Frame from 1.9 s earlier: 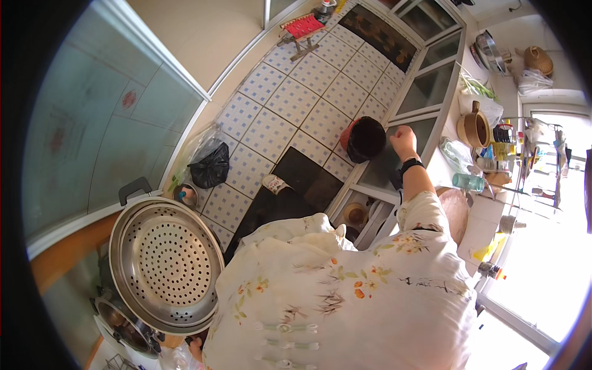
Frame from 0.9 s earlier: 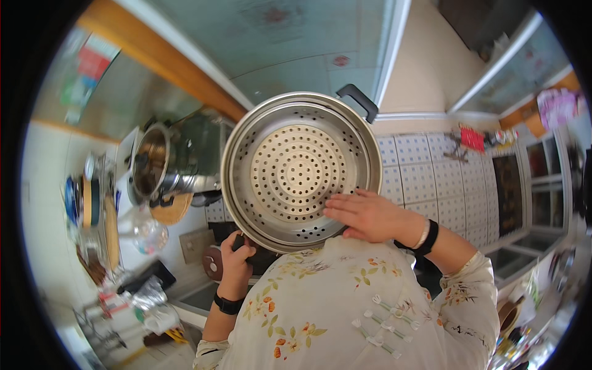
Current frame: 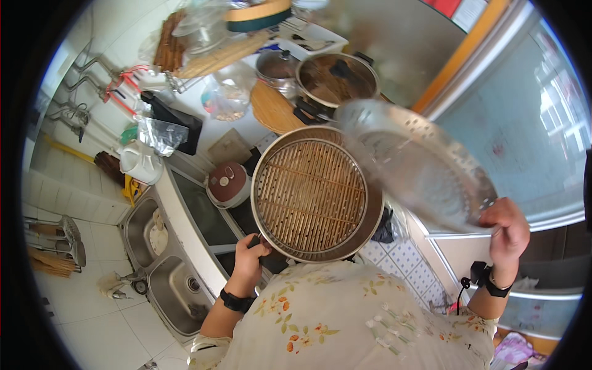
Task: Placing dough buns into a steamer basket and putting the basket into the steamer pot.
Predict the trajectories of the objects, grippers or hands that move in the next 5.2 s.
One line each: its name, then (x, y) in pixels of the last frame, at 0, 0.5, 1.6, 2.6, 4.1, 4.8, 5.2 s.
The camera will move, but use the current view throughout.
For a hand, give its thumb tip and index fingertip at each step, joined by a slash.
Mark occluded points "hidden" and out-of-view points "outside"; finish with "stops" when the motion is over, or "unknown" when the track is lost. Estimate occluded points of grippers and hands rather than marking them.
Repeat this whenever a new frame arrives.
steel steamer basket with black handles and bamboo mat: (316, 195) (255, 173) (235, 168) (347, 353) outside outside outside
perforated metal steamer plate: (416, 166) (370, 48) (296, 30) hidden hidden hidden hidden
left hand: (266, 251)/(267, 245) (228, 241)/(231, 233) (237, 237)/(235, 233) (390, 337)/(384, 340) outside outside outside
right hand: (488, 221)/(490, 220) (398, 69)/(396, 69) (330, 78)/(314, 66) (295, 296)/(287, 294) outside outside outside

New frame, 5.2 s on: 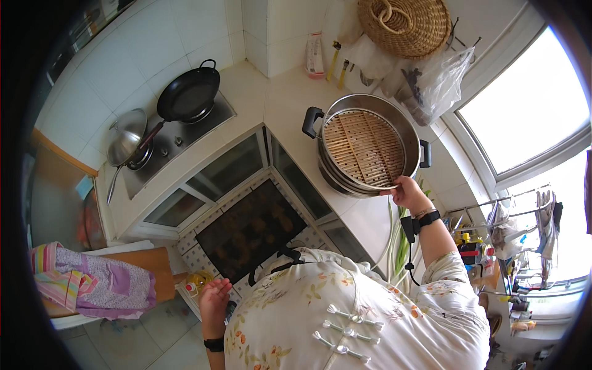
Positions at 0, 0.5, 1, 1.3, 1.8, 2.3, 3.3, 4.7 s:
left hand: (215, 289)/(217, 283) (217, 271)/(219, 265) (221, 268)/(224, 262) (222, 277)/(225, 271) (225, 318)/(226, 310) (264, 367)/(262, 363) outside unknown
right hand: (396, 182)/(388, 182) (396, 182)/(389, 185) (398, 180)/(392, 186) (361, 223)/(356, 209) (365, 205)/(352, 190) (337, 220)/(338, 214) outside unknown

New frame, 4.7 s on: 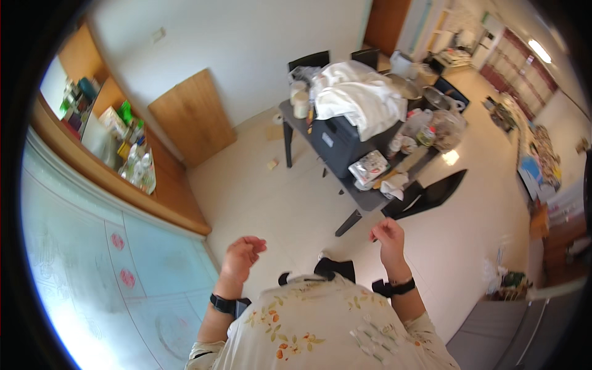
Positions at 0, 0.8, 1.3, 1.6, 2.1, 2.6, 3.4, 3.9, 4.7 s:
black dining chair: (309, 63) (309, 63) (309, 63) (309, 63) (310, 71) (299, 76) (286, 83) stops
round brown wicker basket: hidden hidden (324, 98) (324, 98) (324, 98) (324, 98) (302, 110) (302, 115) (303, 64)
white cloth: hidden hidden (324, 87) (324, 87) (324, 87) (324, 87) (302, 100) (302, 105) (300, 47)
left hand: (250, 245)/(257, 240) (189, 148)/(193, 145) (218, 86)/(223, 85) (252, 65)/(256, 68) (309, 74)/(309, 78) (285, 69)/(289, 71) (282, 108)/(283, 111) (282, 111)/(282, 112) (264, 40)/(278, 42)
right hand: (375, 228)/(377, 231) (264, 127)/(266, 128) (273, 100)/(274, 101) (277, 97)/(279, 98) (256, 91)/(257, 93) (236, 105)/(236, 110) (242, 105)/(243, 110) (229, 112)/(230, 118) (234, 120)/(238, 121)

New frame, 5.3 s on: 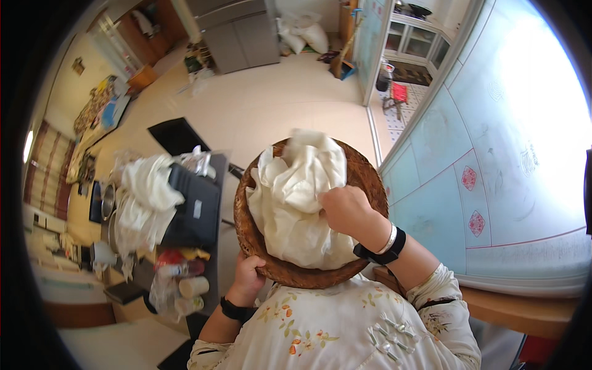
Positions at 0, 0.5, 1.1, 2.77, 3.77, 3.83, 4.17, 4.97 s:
round brown wicker basket: (311, 213) (334, 115) (349, 64) (433, 50) (455, 37) (456, 37) (466, 38) (468, 50)
white cloth: (301, 202) (342, 85) (365, 29) (432, 41) (458, 31) (459, 31) (465, 29) (467, 42)
round bun with browned base: hidden (324, 75) (349, 33) (435, 38) (455, 21) (455, 21) (458, 10) (461, 13)
twisted roll bun: hidden hidden (353, 45) (422, 32) (450, 21) (452, 21) (458, 24) (464, 38)
large round white bun: hidden hidden (358, 45) (429, 45) (455, 32) (456, 32) (465, 37) (467, 51)
oblong half bun: hidden (352, 72) (370, 38) (442, 49) (465, 36) (466, 36) (475, 41) (472, 51)
small torn bun piece: hidden hidden (372, 50) (432, 51) (460, 37) (461, 37) (467, 41) (462, 48)
left hand: (261, 261)/(263, 233) (296, 119)/(299, 109) (330, 46)/(332, 46) (418, 38)/(425, 39) (453, 23)/(455, 19) (454, 23)/(455, 19) (459, 11)/(459, 11) (462, 13)/(463, 15)
right hand: (327, 214)/(325, 193) (408, 75)/(410, 63) (364, 25)/(360, 28) (443, 56)/(443, 56) (471, 43)/(470, 42) (471, 43)/(471, 42) (474, 44)/(476, 45) (460, 43)/(459, 44)

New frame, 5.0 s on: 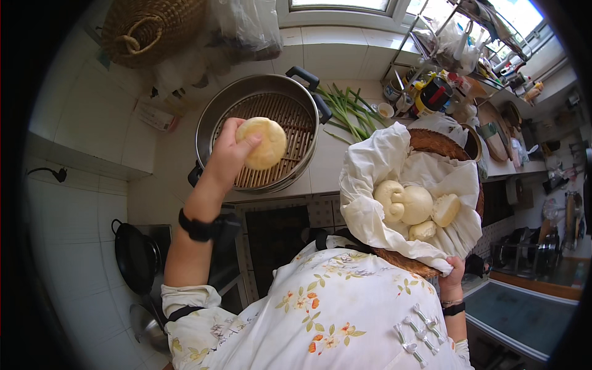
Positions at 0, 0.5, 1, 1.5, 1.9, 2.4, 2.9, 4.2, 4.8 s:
round brown wicker basket: (416, 202) (421, 222) (415, 220) (425, 225) (429, 219) (432, 216) (434, 211) (427, 211) (432, 224)
white cloth: (407, 199) (414, 219) (409, 219) (415, 219) (420, 215) (431, 208) (431, 209) (416, 214) (423, 224)
round bun with browned base: (261, 143) (265, 134) (290, 141) stops
twisted roll bun: (389, 200) (395, 214) (399, 227) (307, 100) (259, 123) (251, 133) stops
large round white bun: (415, 204) (418, 224) (412, 222) (421, 225) (421, 219) (423, 213) (425, 207) (414, 207) (420, 217)
oblong half bun: (446, 210) (443, 235) (437, 227) (449, 238) (445, 234) (454, 223) (428, 253) (283, 114) (285, 114)
small torn bun piece: (423, 230) (420, 250) (419, 247) (424, 252) (423, 247) (423, 244) hidden (278, 93) hidden
left hand: (258, 134)/(255, 125) (259, 150)/(269, 125) (388, 239)/(405, 210) (304, 112)/(291, 77) (251, 127)/(272, 109) (449, 239)/(457, 212) (425, 263)/(439, 243) (283, 125)/(283, 101) (294, 128)/(292, 96)
right hand: (450, 257)/(447, 257) (438, 282)/(442, 267) (443, 275)/(447, 254) (442, 284)/(440, 279) (442, 282)/(447, 265) (445, 275)/(450, 257) (447, 271)/(452, 251) (450, 276)/(459, 255) (447, 289)/(454, 269)

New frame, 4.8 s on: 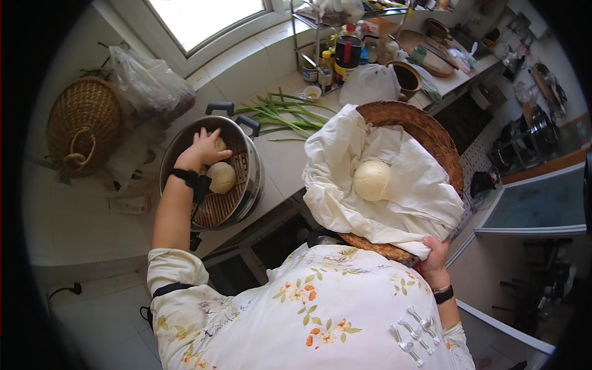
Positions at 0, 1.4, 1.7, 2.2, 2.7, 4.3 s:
round brown wicker basket: (388, 181) (380, 172) (380, 179) (398, 190) (431, 188) (518, 291)
white cloth: (379, 185) (365, 179) (368, 185) (380, 194) (419, 185) (535, 289)
large round white bun: (373, 180) (212, 204) (211, 203) (217, 192) hidden hidden
left hand: (229, 155)/(217, 128) (224, 218)/(198, 191) (217, 210)/(199, 189) (234, 177)/(227, 143) (382, 139)/(386, 132) (525, 259)/(521, 265)
right hand: (428, 240)/(432, 217) (426, 230)/(425, 210) (424, 241)/(416, 227) (419, 255)/(416, 239) (436, 246)/(442, 234) (527, 295)/(531, 295)

